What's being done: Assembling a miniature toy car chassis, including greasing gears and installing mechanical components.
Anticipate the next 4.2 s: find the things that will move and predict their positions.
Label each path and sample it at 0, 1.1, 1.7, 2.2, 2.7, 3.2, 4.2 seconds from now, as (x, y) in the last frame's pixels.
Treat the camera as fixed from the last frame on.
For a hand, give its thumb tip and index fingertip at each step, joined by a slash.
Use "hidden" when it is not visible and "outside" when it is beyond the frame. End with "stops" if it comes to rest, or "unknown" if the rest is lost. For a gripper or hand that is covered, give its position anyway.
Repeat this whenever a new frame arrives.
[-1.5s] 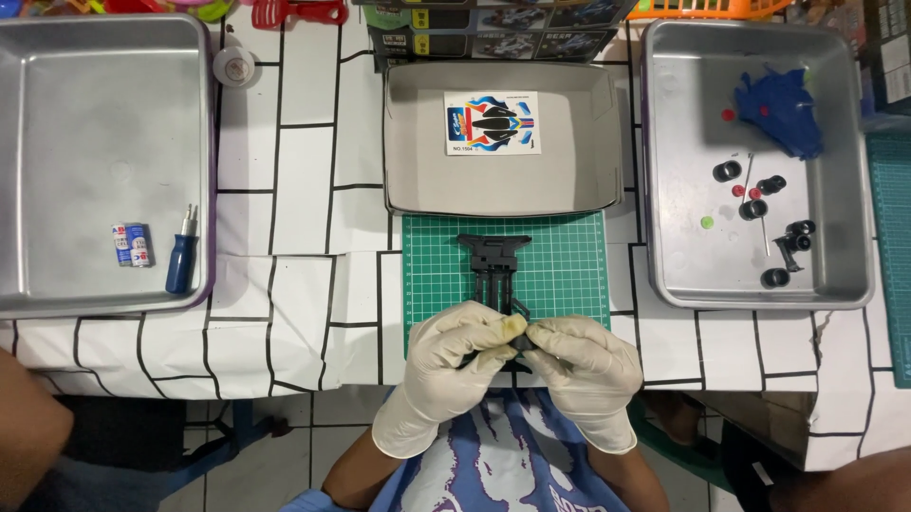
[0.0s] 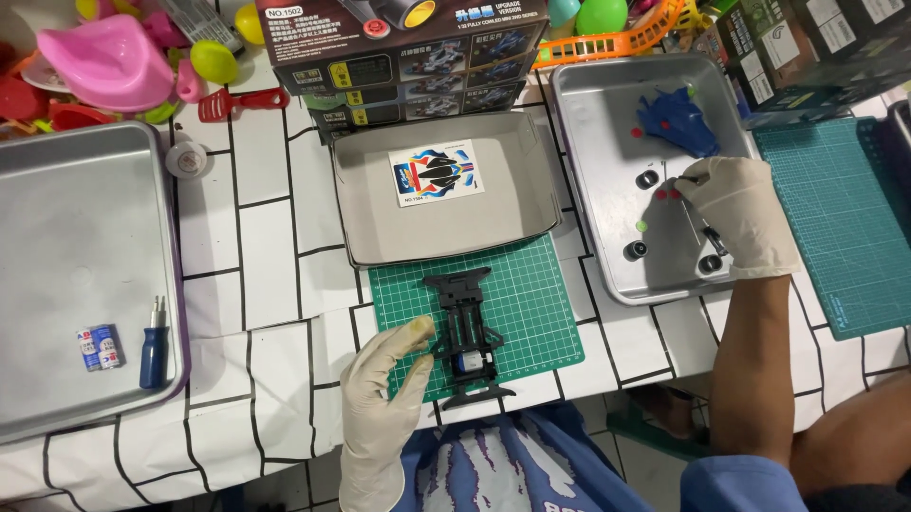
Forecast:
black toy wheel with rubber tire: hidden (484, 327) (485, 354) (458, 341) (470, 362) (469, 372) (654, 247)
left hand: (429, 355)/(425, 322) (485, 338)/(470, 307) (486, 370)/(473, 341) (467, 350)/(448, 334) (476, 372)/(465, 345) (469, 382)/(462, 371) (436, 373)/(428, 331)
right hand: (683, 180)/(689, 192) (488, 337)/(485, 307) (497, 372)/(498, 338) (472, 369)/(471, 326) (487, 383)/(483, 342) (481, 380)/(488, 362) (703, 223)/(689, 226)

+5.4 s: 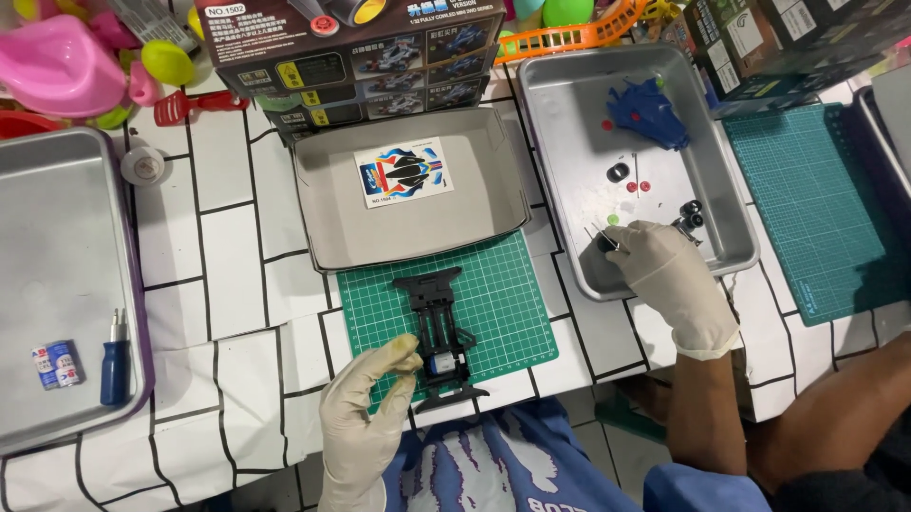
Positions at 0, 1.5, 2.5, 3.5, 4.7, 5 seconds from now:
black toy wheel: (606, 242) (421, 327) (437, 330) (537, 341) (508, 349) (506, 348)
thin metal axle: (601, 235) (437, 339) hidden (528, 318) (474, 327) (472, 326)
left hand: (410, 378)/(407, 339) (428, 340)/(424, 304) (418, 331)/(417, 315) (452, 387)/(450, 313) (466, 357)/(408, 309) (463, 354)/(405, 308)
right hand: (614, 252)/(607, 230) (459, 340)/(452, 328) (485, 330)/(460, 325) (539, 351)/(531, 311) (506, 356)/(500, 341) (504, 355)/(497, 340)

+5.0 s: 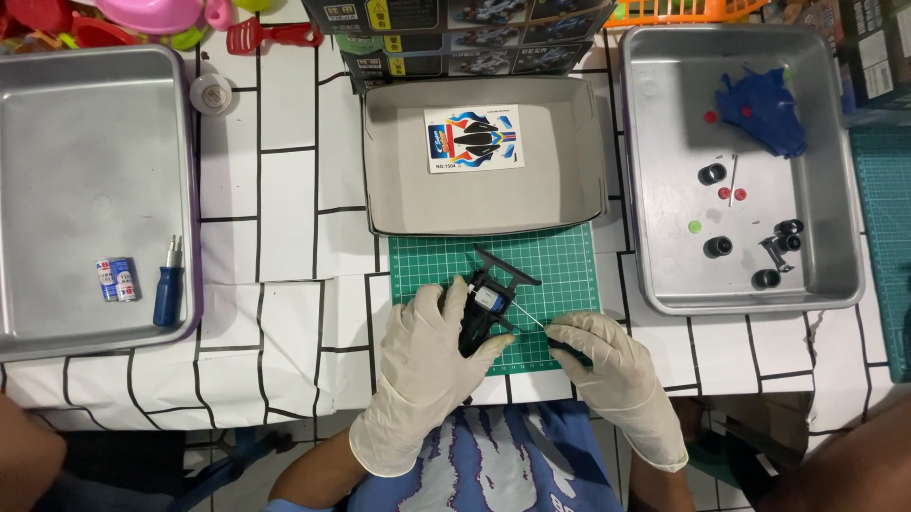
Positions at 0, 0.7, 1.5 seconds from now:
black toy wheel: (561, 343) (538, 324) (540, 318)
left hand: (511, 339)/(457, 280) (515, 343)/(461, 278) (489, 324)/(450, 282)
right hand: (551, 346)/(548, 330) (536, 330)/(536, 304) (713, 217)/(705, 232)

